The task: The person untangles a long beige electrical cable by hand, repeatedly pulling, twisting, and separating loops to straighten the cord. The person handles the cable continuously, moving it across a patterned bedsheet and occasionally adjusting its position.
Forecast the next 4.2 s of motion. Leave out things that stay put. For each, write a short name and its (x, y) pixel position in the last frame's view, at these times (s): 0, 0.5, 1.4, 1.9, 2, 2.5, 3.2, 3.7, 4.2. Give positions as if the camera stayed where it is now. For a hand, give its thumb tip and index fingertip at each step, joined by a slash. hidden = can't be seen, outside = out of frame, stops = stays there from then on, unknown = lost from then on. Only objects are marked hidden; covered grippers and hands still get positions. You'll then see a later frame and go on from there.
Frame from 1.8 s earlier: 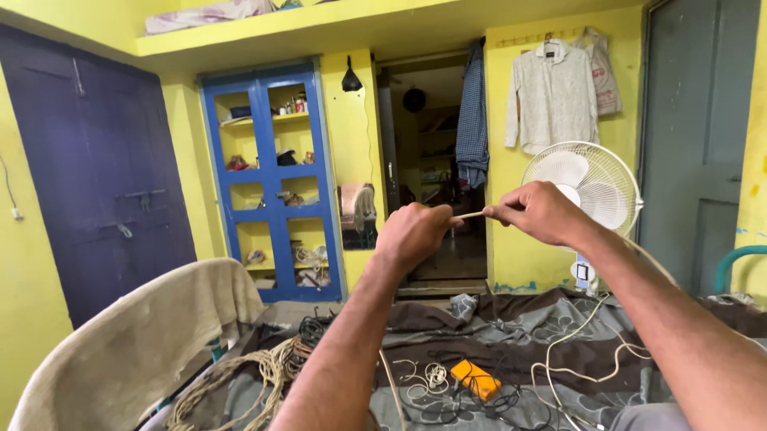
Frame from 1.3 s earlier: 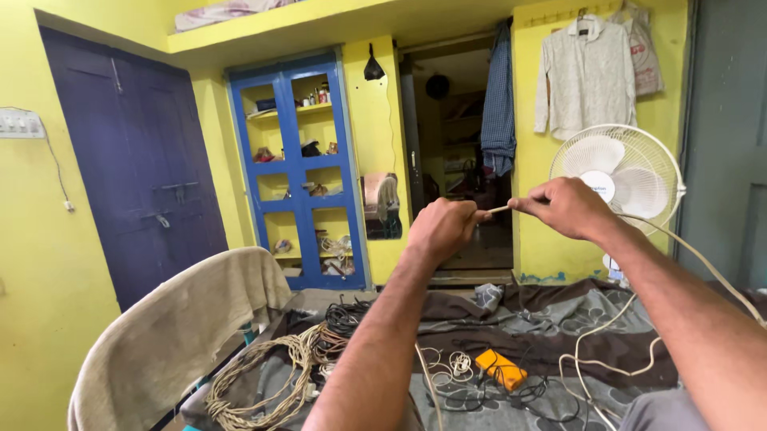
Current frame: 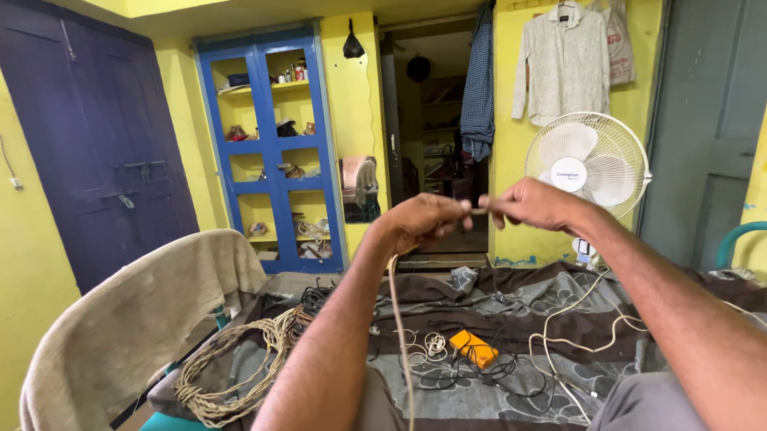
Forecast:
long beige electrical cable: (477, 211) (472, 209) (495, 185) (483, 187) (479, 189) (480, 186) (490, 191) (485, 195) (479, 209)
left hand: (468, 206)/(466, 228) (470, 216)/(460, 230) (472, 192)/(444, 206) (456, 197)/(431, 209) (454, 197)/(428, 209) (455, 193)/(431, 206) (446, 207)/(434, 231) (466, 186)/(457, 222) (469, 220)/(444, 236)
right hand: (481, 205)/(506, 231) (480, 208)/(497, 210) (506, 186)/(518, 189) (506, 184)/(524, 190) (505, 189)/(522, 193) (507, 186)/(522, 189) (521, 190)/(541, 195) (499, 192)/(518, 223) (492, 210)/(523, 218)

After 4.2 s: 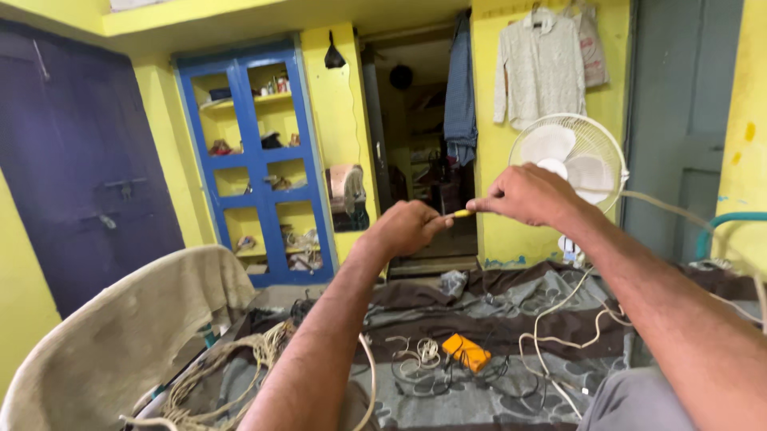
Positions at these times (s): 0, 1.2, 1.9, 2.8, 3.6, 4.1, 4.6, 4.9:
long beige electrical cable: (460, 213) (455, 155) (450, 163) (422, 256) (423, 286) (455, 287) (410, 295) (417, 302)
left hand: (451, 224)/(428, 242) (407, 164)/(389, 184) (405, 164)/(384, 169) (388, 255)/(376, 260) (376, 290)/(366, 299) (390, 296)/(381, 305) (388, 297)/(383, 304) (399, 305)/(391, 313)
right hand: (473, 213)/(504, 220) (483, 152)/(505, 160) (473, 169)/(490, 170) (442, 256)/(452, 259) (448, 288)/(460, 292) (408, 299)/(420, 302) (427, 294)/(444, 303) (432, 299)/(439, 305)

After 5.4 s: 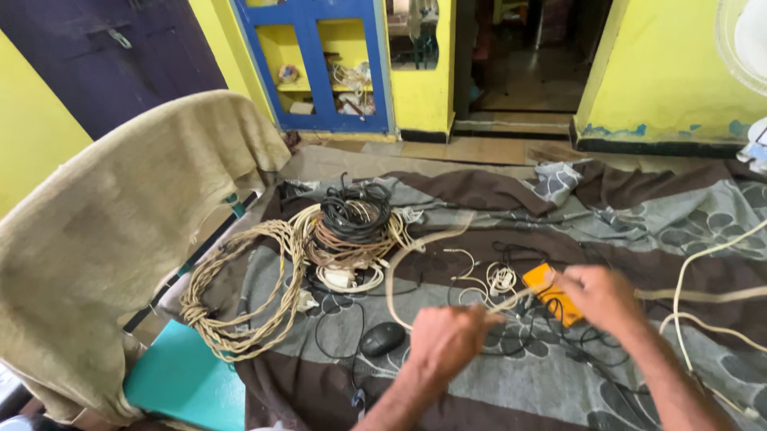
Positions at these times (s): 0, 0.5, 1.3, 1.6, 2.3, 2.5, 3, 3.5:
long beige electrical cable: (518, 298) (502, 293) (478, 302) (479, 311) (478, 312) (488, 299) (478, 299) (470, 288)
left hand: (480, 310)/(469, 316) (459, 292)/(432, 303) (459, 309)/(447, 318) (465, 314)/(449, 323) (466, 313)/(437, 312) (457, 302)/(432, 308) (442, 292)/(422, 306) (438, 288)/(417, 304)
right hand: (543, 275)/(557, 290) (543, 292)/(557, 303) (491, 311)/(506, 320) (490, 308)/(525, 328) (491, 309)/(527, 325) (509, 299)/(546, 315) (508, 297)/(543, 319) (501, 296)/(537, 319)

